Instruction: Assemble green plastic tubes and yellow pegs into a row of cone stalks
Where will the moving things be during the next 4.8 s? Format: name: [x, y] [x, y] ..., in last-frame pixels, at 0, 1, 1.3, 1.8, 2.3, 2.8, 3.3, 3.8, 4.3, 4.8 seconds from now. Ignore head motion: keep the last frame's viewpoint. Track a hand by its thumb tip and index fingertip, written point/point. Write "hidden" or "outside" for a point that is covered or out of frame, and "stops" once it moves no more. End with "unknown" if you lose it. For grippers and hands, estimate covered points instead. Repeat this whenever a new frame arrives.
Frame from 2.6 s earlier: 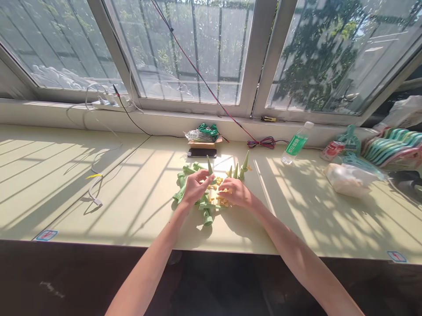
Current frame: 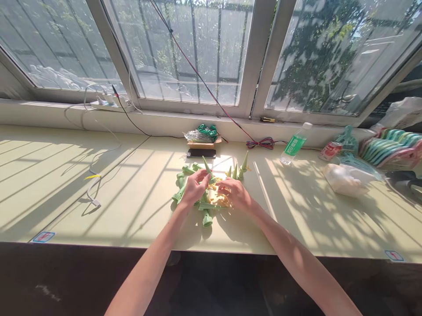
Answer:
green plastic cone tube: [206, 166] [216, 172] [217, 174] [219, 177] [213, 172] [216, 173] [217, 175] [214, 172] [220, 178] [215, 173]
left hand: [212, 174]/[213, 173] [218, 181]/[221, 177] [219, 181]/[223, 178] [220, 184]/[224, 181] [218, 179]/[219, 177] [219, 181]/[222, 179] [219, 182]/[223, 179] [218, 180]/[220, 178] [221, 185]/[224, 182] [218, 181]/[220, 179]
right hand: [218, 189]/[214, 188] [224, 179]/[221, 179] [225, 179]/[222, 180] [224, 180]/[224, 181] [222, 181]/[220, 178] [223, 181]/[221, 184] [222, 178]/[225, 183] [219, 183]/[221, 184] [223, 180]/[230, 191] [219, 184]/[218, 181]

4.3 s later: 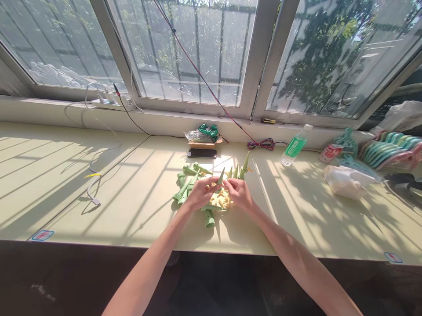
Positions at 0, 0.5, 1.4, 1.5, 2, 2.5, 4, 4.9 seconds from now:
green plastic cone tube: [221, 178] [216, 173] [219, 174] [219, 174] [215, 171] [220, 175] stops
left hand: [221, 185]/[225, 182] [219, 181]/[220, 179] [221, 184]/[224, 180] [221, 183]/[223, 179] [219, 180]/[218, 177] [223, 185]/[224, 180] stops
right hand: [223, 181]/[231, 192] [220, 184]/[218, 181] [224, 178]/[229, 191] [224, 178]/[228, 191] [222, 183]/[223, 188] [225, 179]/[229, 192] [223, 179]/[227, 191] [222, 183]/[230, 194]

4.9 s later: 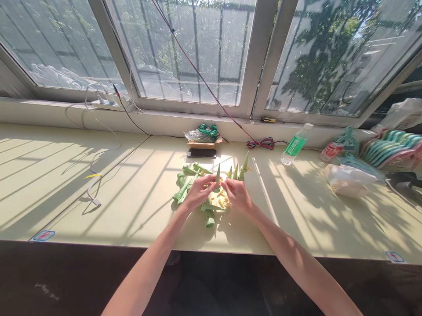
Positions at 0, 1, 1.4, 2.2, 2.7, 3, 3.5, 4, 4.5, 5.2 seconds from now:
green plastic cone tube: [218, 174] [217, 175] [218, 175] [219, 178] [212, 174] [210, 172] [209, 171] [210, 172] [209, 171] [208, 169]
left hand: [221, 183]/[224, 179] [219, 183]/[224, 180] [219, 184]/[225, 182] [219, 187]/[227, 182] [216, 179]/[217, 180] [216, 178]/[213, 179] [216, 178]/[212, 179] [216, 178]/[213, 180] [216, 178]/[214, 179] [213, 175]/[212, 178]
right hand: [221, 183]/[230, 193] [216, 189]/[228, 195] [216, 189]/[226, 196] [216, 189]/[218, 195] [226, 178]/[226, 185] [227, 182]/[223, 184] [229, 185]/[226, 189] [230, 187]/[226, 191] [226, 182]/[225, 185] [229, 174]/[228, 176]

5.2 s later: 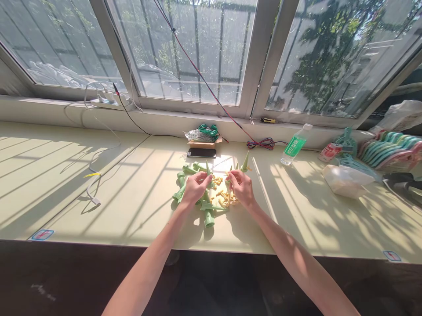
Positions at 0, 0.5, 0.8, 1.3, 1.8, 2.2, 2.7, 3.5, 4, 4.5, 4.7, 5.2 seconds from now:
green plastic cone tube: [208, 169] [208, 168] [209, 168] [211, 170] [212, 170] [212, 170] [214, 172] [215, 173] [212, 170] [215, 172] [213, 171] [216, 173]
small yellow peg: [228, 176] [226, 175] [224, 176] [220, 178] stops
left hand: [213, 175]/[212, 178] [214, 175]/[213, 177] [214, 175]/[213, 177] [217, 177]/[214, 179] [217, 178]/[216, 180] [217, 178]/[216, 179] [218, 180]/[216, 178] [219, 180]/[216, 180] [217, 178]/[215, 179] [219, 180]/[216, 181] stops
right hand: [229, 174]/[228, 176] [227, 175]/[226, 177] [225, 177]/[224, 179] [222, 180]/[221, 181] [221, 182]/[220, 182] [220, 183]/[219, 183] [221, 181]/[223, 190] [221, 182]/[225, 191] [219, 184]/[220, 183] [222, 180]/[225, 193] [220, 182]/[220, 182] [221, 180]/[226, 193]

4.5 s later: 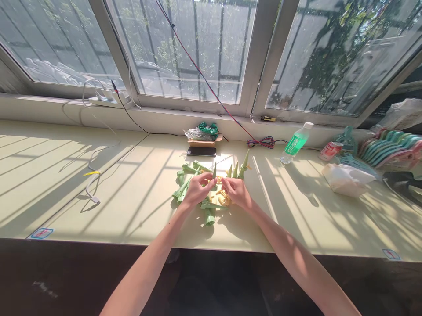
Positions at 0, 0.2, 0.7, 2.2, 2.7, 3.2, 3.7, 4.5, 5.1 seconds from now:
green plastic cone tube: [215, 171] [213, 169] [215, 172] [213, 172] [216, 174] [216, 175] [214, 174] [213, 177] [210, 183]
right hand: [222, 179]/[225, 192] [220, 181]/[220, 181] [221, 179]/[225, 192] [219, 182]/[220, 184] [221, 181]/[226, 191] [222, 179]/[228, 191] [222, 179]/[226, 190] [222, 180]/[226, 189] [224, 179]/[224, 186]

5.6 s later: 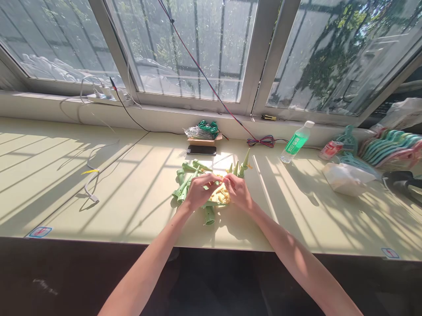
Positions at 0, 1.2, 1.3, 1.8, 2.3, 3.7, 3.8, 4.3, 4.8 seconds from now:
green plastic cone tube: [210, 183] [211, 185] [211, 185] [212, 183] [226, 150] [236, 157] stops
green plastic cone tube: [210, 204] [210, 204] [210, 204] [210, 204] [210, 204] [210, 204] [210, 204] [214, 205] [218, 195]
small yellow peg: [222, 179] [222, 179] [222, 179] [221, 177] [233, 156] [239, 165] hidden hidden hidden
left hand: [221, 183]/[224, 183] [222, 185]/[226, 184] [221, 185]/[225, 184] [221, 184]/[222, 184] [232, 154]/[229, 154] [241, 162]/[235, 162] [239, 162]/[233, 158] [214, 206]/[212, 207] [216, 196]/[213, 198]
right hand: [224, 178]/[225, 186] [224, 177]/[229, 189] [225, 177]/[228, 189] [224, 175]/[229, 189] [223, 177]/[229, 190] [220, 179]/[229, 190] [221, 179]/[230, 189] [226, 174]/[234, 185] [227, 174]/[235, 185]

